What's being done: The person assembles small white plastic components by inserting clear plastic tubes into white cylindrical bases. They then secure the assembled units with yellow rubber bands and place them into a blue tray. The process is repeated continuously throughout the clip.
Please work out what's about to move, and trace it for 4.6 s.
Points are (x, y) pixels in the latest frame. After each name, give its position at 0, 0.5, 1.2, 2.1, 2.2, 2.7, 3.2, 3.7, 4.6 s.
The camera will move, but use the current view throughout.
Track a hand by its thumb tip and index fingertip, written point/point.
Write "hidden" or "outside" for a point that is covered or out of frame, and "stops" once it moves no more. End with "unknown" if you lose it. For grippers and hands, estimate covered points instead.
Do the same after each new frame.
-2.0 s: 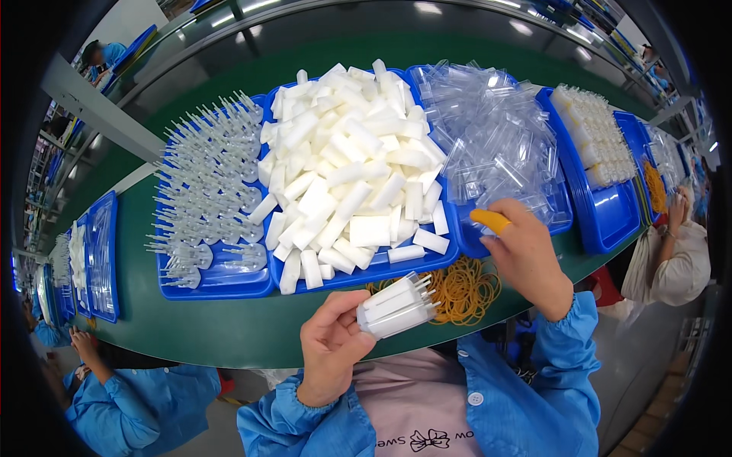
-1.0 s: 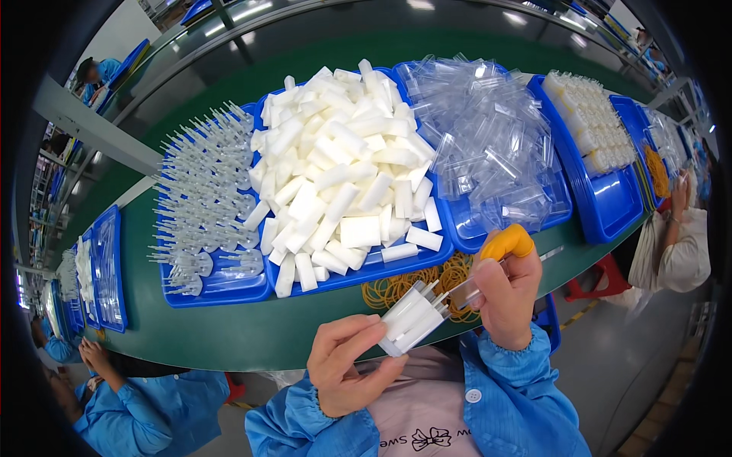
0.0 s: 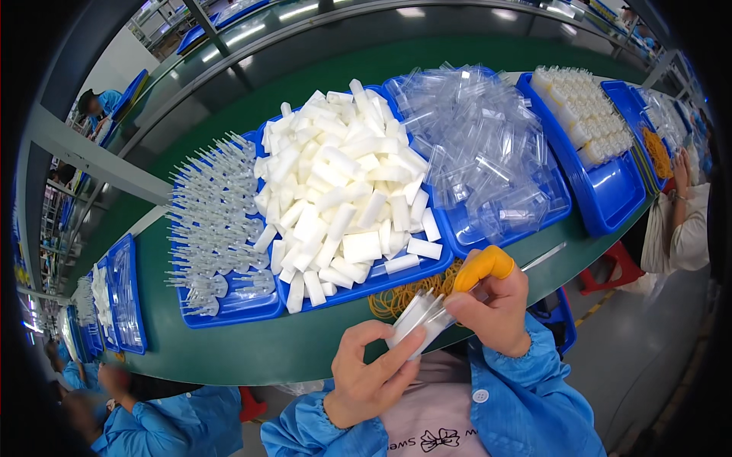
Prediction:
white cylindrical pronged assembly: (419, 324) (431, 348) (411, 368) (411, 364) (428, 371) (332, 347) (393, 355) (368, 348) (380, 341)
yellow rubber band: hidden hidden hidden hidden (430, 349) (394, 362) (383, 357) (373, 352) (379, 356)
metal tweezers: (543, 257) (543, 257) (543, 257) (543, 257) (543, 257) (543, 257) (543, 257) (538, 261) (576, 277)
left hand: (408, 357)/(416, 334) (419, 348)/(440, 319) (392, 360)/(429, 336) (439, 379)/(428, 344) (443, 378)/(430, 354) (346, 363)/(347, 329) (401, 351)/(365, 295) (347, 348)/(386, 306) (410, 355)/(386, 306)
right hand: (442, 302)/(458, 288) (429, 332)/(429, 300) (415, 391)/(392, 351) (423, 347)/(423, 339) (461, 333)/(455, 338) (431, 377)/(425, 360) (402, 368)/(383, 340) (540, 281)/(542, 249) (544, 286)/(541, 275)

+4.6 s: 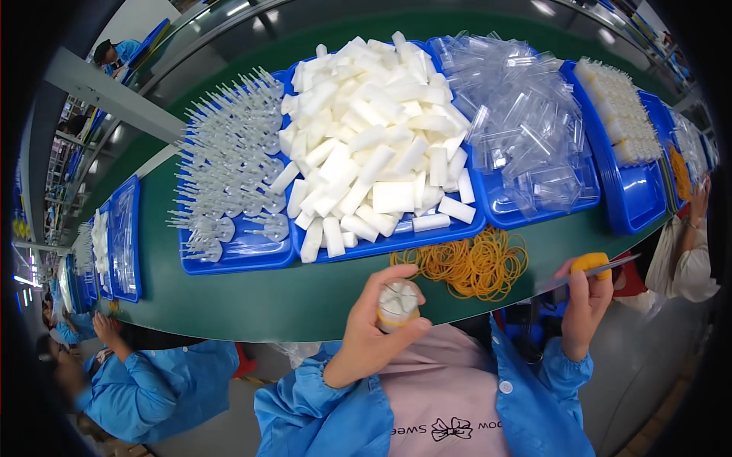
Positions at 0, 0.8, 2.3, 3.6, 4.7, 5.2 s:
white cylindrical pronged assembly: (398, 305) (415, 310) (421, 315) (424, 305) (421, 326) (410, 316)
yellow rubber band: (395, 321) (404, 324) (412, 327) (412, 320) (406, 334) (400, 331)
metal tweezers: (602, 267) (511, 278) (500, 275) (509, 270) (525, 296) (508, 279)
left hand: (428, 324)/(409, 267) (430, 315)/(422, 272) (428, 322)/(433, 278) (421, 307)/(427, 274) (445, 346)/(447, 305) (441, 336)/(438, 293)
right hand: (571, 271)/(569, 259) (490, 290)/(478, 275) (478, 286)/(467, 275) (494, 276)/(483, 267) (483, 314)/(475, 307) (467, 296)/(457, 284)

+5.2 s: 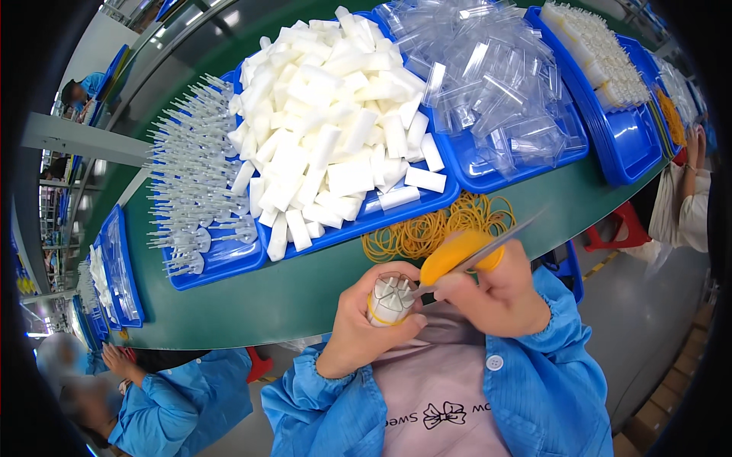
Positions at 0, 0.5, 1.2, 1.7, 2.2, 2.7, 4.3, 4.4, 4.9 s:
white cylindrical pronged assembly: (390, 302) (397, 296) (411, 296) (420, 300) (424, 293) (421, 297) (646, 116) (648, 119) (651, 112)
yellow rubber band: (381, 319) (393, 313) (416, 301) (421, 301) (423, 296) (416, 305) hidden hidden hidden
metal tweezers: (480, 255) (467, 257) (559, 190) stops
round plastic base with prongs: (246, 230) (246, 230) (246, 230) (246, 230) (246, 230) (246, 230) hidden hidden (228, 217)
left hand: (426, 319)/(417, 273) (426, 324)/(425, 277) (393, 298)/(425, 260) (394, 291)/(434, 270) (408, 296)/(432, 260) (423, 313)/(419, 253) (241, 254)/(246, 253) (248, 249)/(250, 246) (235, 234)/(221, 210)
right hand: (440, 277)/(427, 264) (441, 278)/(434, 262) (554, 214)/(562, 187) (424, 332)/(423, 274) (434, 313)/(435, 265) (439, 311)/(433, 278) (647, 117)/(658, 116) (652, 121)/(663, 120) (556, 111)/(559, 86)

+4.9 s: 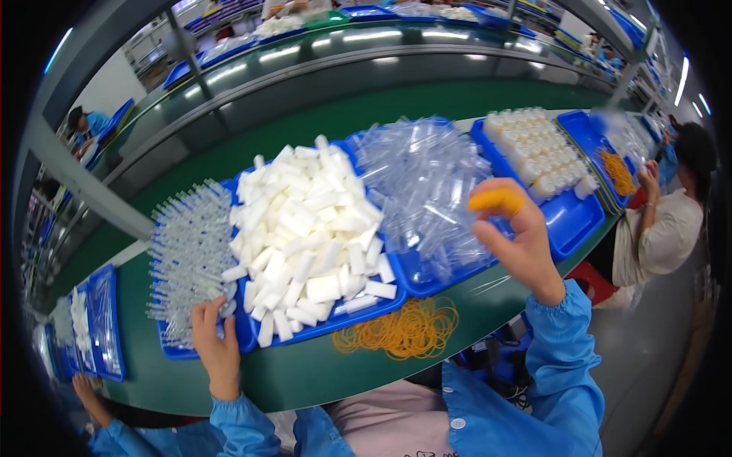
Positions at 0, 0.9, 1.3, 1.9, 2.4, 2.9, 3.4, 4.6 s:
round plastic base with prongs: (225, 306) (217, 354) (223, 377) (257, 368) (329, 390) (370, 398) (370, 394) (343, 391)
white foam piece: (233, 273) (233, 273) (264, 284) (340, 306) (435, 324) (417, 333) (403, 347) (360, 376)
left hand: (228, 320)/(219, 299) (216, 356)/(209, 346) (228, 381)/(217, 373) (257, 377)/(249, 360) (323, 400)/(320, 385) (369, 406)/(374, 390) (369, 400)/(368, 386) (342, 392)/(339, 386)
right hand: (476, 228)/(477, 209) (272, 268)/(250, 243) (256, 272)/(247, 264) (284, 268)/(264, 262) (455, 322)/(441, 298) (427, 319)/(420, 309) (413, 341)/(410, 327) (394, 304)/(378, 303)

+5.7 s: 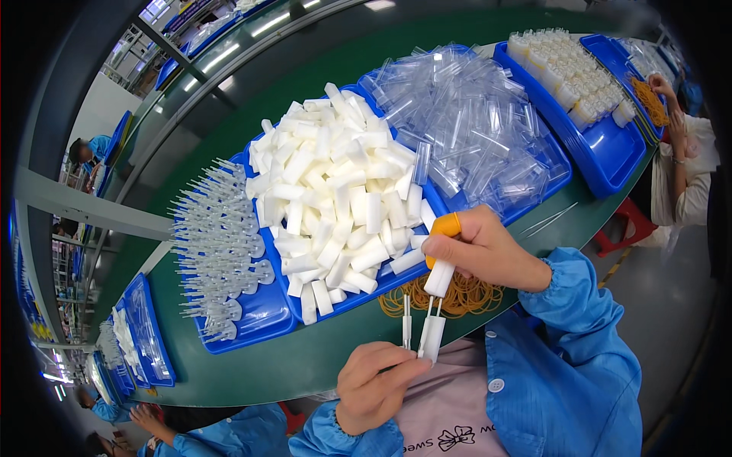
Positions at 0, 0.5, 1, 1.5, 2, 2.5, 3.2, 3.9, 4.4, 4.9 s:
round plastic base with prongs: (419, 359) (418, 357) (411, 349) (386, 345) (384, 353) (402, 371) (405, 372) (378, 351) (385, 353) (399, 370)
white foam piece: (431, 338) (431, 335) (427, 332) (400, 322) (395, 330) (420, 348) (421, 350) hidden hidden hidden
white foam piece: (440, 275) (437, 274) (421, 324) (384, 320) hidden hidden hidden hidden hidden hidden
white foam piece: (420, 241) (420, 241) (420, 241) (420, 241) (428, 240) (429, 286) (423, 320) (379, 326) (389, 329) (406, 346)
white foam piece: (407, 262) (407, 262) (407, 262) (407, 262) (407, 262) (407, 262) (407, 262) (394, 268) (394, 270) (419, 286)
left hand: (407, 370)/(422, 363) (413, 362)/(421, 358) (407, 360)/(416, 349) (390, 351)/(369, 334) (385, 358)/(367, 344) (406, 374)/(388, 378) (409, 375)/(382, 384) (374, 355)/(363, 342) (380, 356)/(375, 346) (390, 370)/(386, 360)
right hand: (424, 247)/(423, 254) (418, 247)/(419, 247) (403, 301)/(413, 292) (426, 267)/(427, 247) (442, 244)/(447, 233) (432, 264)/(424, 269) (422, 304)/(421, 299) (409, 279)/(407, 254) (409, 276)/(404, 256) (435, 279)/(419, 267)

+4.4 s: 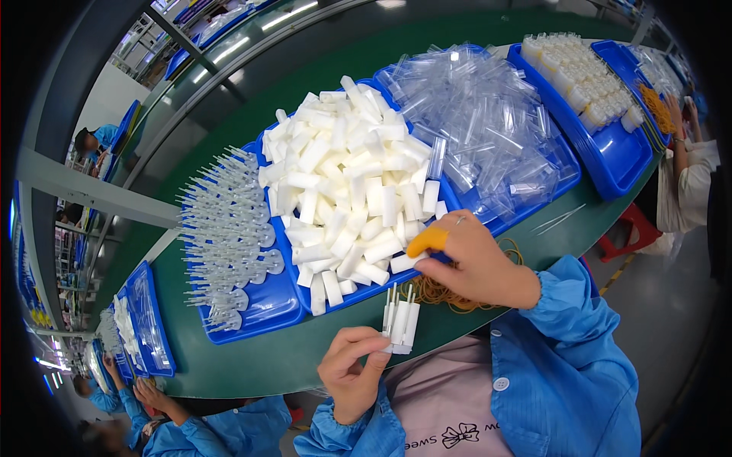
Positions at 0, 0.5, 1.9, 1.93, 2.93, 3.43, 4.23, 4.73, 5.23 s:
round plastic base with prongs: (395, 346) (408, 363) (419, 365) (419, 365) (429, 362) (419, 364) (415, 346) (426, 343) (429, 351)
white foam piece: (399, 322) (416, 339) hidden hidden hidden hidden hidden hidden hidden
white foam piece: (406, 263) (432, 278) (437, 301) (437, 300) (443, 344) (428, 345) hidden hidden hidden
white foam piece: (440, 210) (440, 210) (440, 210) (440, 210) (440, 210) (440, 210) (437, 228) (425, 281) (452, 297)
left hand: (389, 349)/(384, 339) (400, 363)/(395, 352) (411, 371)/(421, 367) (410, 371)/(422, 366) (425, 362)/(408, 351) (416, 359)/(401, 346) (407, 350)/(402, 342) (418, 351)/(428, 345) (422, 363)/(436, 358)
right hand: (421, 268)/(416, 249) (448, 271)/(433, 259) (453, 296)/(425, 267) (453, 295)/(427, 267) (453, 337)/(446, 324) (443, 331)/(429, 312) (440, 222)/(428, 205) (429, 265)/(416, 257) (444, 276)/(433, 270)

